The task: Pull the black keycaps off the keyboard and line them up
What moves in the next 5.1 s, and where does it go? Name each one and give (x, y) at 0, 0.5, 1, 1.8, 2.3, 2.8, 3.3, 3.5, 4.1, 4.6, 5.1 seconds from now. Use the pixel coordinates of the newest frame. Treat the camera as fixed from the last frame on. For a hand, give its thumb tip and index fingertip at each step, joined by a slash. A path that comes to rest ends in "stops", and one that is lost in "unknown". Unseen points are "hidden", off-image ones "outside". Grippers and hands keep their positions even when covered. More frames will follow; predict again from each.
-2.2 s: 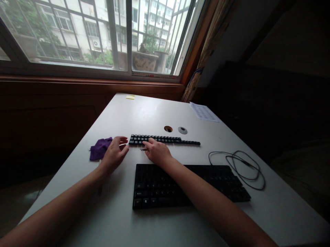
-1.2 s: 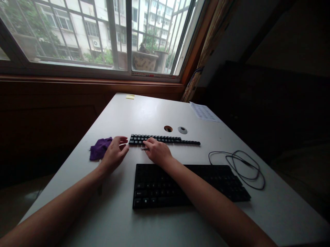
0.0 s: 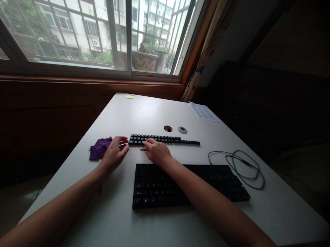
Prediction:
wire keycap puller: (144, 150) (145, 150) (144, 150) (145, 150) (145, 150) (145, 150) (145, 150) (145, 150) (147, 148) (164, 140) (174, 157)
left hand: (130, 145)/(129, 140) (130, 145)/(128, 140) (130, 145)/(129, 140) (130, 145)/(129, 140) (130, 145)/(128, 140) (130, 145)/(128, 140) (130, 145)/(128, 140) (130, 145)/(128, 140) (130, 145)/(128, 140) (129, 145)/(130, 143) (138, 164)/(142, 164)
right hand: (146, 151)/(143, 143) (146, 150)/(143, 143) (146, 151)/(143, 143) (146, 151)/(143, 142) (146, 150)/(143, 142) (146, 150)/(143, 142) (145, 150)/(143, 143) (146, 150)/(143, 142) (148, 148)/(144, 140) (163, 141)/(162, 149) (170, 158)/(166, 166)

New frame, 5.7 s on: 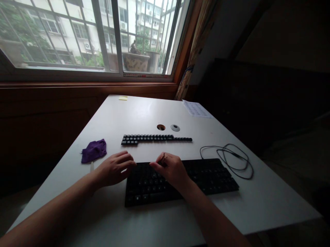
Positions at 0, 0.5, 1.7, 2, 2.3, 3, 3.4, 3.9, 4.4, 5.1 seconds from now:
left hand: (132, 168)/(136, 168) (132, 168)/(136, 167) (133, 168)/(137, 168) (132, 169)/(136, 170) (132, 170)/(137, 171) (134, 171)/(140, 171) (144, 178)/(149, 174) (144, 178)/(149, 177) (144, 179)/(147, 178) (142, 179)/(146, 177)
right hand: (151, 164)/(158, 166) (150, 165)/(158, 168) (151, 161)/(157, 168) (152, 159)/(159, 168) (152, 157)/(158, 167) (153, 157)/(158, 165) (151, 158)/(154, 165) (149, 160)/(153, 167) (150, 160)/(153, 167) (148, 163)/(151, 168)

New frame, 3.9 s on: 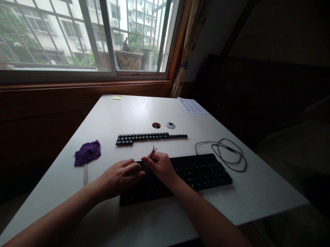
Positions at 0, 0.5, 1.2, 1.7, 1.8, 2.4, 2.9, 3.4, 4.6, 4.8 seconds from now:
wire keycap puller: (152, 156) (152, 155) (152, 157) (152, 158) (152, 158) (151, 157) (153, 157) (153, 158) (149, 170) (149, 170)
black keycap: hidden hidden hidden hidden hidden (139, 173) (134, 166) (133, 165) (136, 166) (136, 166)
left hand: (139, 177)/(144, 175) (138, 178)/(142, 177) (136, 178)/(141, 176) (134, 178)/(139, 175) (134, 178)/(139, 175) (132, 177)/(137, 174) (129, 169)/(133, 168) (129, 169)/(133, 167) (129, 172)/(134, 168) (129, 173)/(135, 168)
right hand: (142, 159)/(147, 166) (144, 158)/(147, 166) (141, 162)/(146, 167) (142, 162)/(144, 166) (142, 162)/(144, 166) (144, 157)/(145, 164) (145, 158)/(145, 164) (146, 160)/(142, 165) (138, 171)/(138, 166) (138, 171)/(138, 167)

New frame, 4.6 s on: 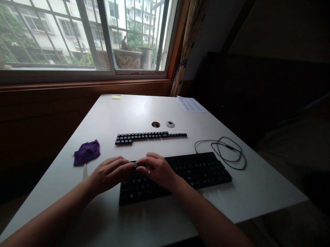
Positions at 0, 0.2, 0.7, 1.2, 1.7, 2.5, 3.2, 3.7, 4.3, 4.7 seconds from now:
wire keycap puller: (148, 169) (148, 169) (149, 168) (149, 167) (149, 168) (149, 168) (149, 167) (150, 166) (149, 168) (150, 157)
black keycap: (135, 165) (136, 166) (136, 166) (136, 166) (136, 167) (137, 167) (136, 165) (137, 164) (136, 164) (139, 154)
left hand: (128, 171)/(133, 167) (129, 172)/(134, 167) (128, 172)/(135, 167) (128, 172)/(135, 167) (129, 173)/(135, 167) (128, 173)/(135, 168) (130, 170)/(135, 165) (131, 168)/(135, 162) (130, 168)/(134, 163) (125, 159)/(130, 154)
right hand: (138, 171)/(137, 165) (138, 171)/(138, 166) (138, 170)/(139, 167) (138, 171)/(139, 167) (137, 171)/(139, 168) (137, 172)/(138, 167) (138, 170)/(140, 165) (138, 169)/(139, 163) (138, 168)/(137, 162) (142, 157)/(141, 152)

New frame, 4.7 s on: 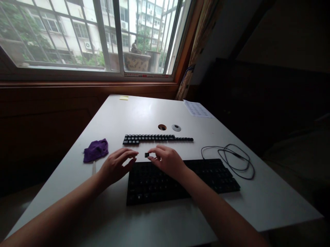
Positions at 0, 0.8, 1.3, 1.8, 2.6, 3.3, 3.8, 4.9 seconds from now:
wire keycap puller: (158, 159) (152, 147) (152, 148) (149, 150) (148, 151) stops
black keycap: (147, 155) (145, 146) (145, 146) (145, 145) (143, 143) (142, 143) stops
left hand: (134, 160)/(138, 155) (122, 144)/(120, 140) stops
right hand: (150, 158)/(149, 154) (147, 148)/(147, 145) (151, 148)/(146, 145) (149, 151)/(144, 146) (148, 153)/(143, 142) stops

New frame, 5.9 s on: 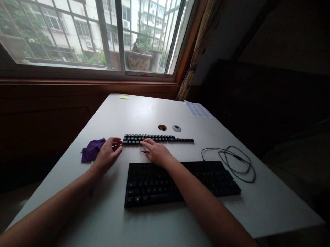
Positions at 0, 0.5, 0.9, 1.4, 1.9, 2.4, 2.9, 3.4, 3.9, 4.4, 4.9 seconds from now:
wire keycap puller: (146, 152) (146, 152) (146, 152) (159, 140) (175, 147) (170, 160) (169, 164) (167, 164) (165, 163) (167, 160) (169, 155)
left hand: (124, 146)/(122, 141) (124, 146)/(122, 141) (123, 147)/(122, 141) (123, 146)/(121, 141) (126, 151)/(130, 150) (132, 163)/(136, 163) (133, 163)/(137, 164) stops
right hand: (147, 154)/(140, 142) (147, 154)/(140, 142) (147, 153)/(141, 142) (155, 139)/(157, 144) (171, 147)/(170, 155) (161, 160)/(167, 167) (161, 161)/(169, 170) (159, 162)/(168, 171) (158, 162)/(164, 170) (161, 158)/(168, 170) (163, 154)/(163, 164)

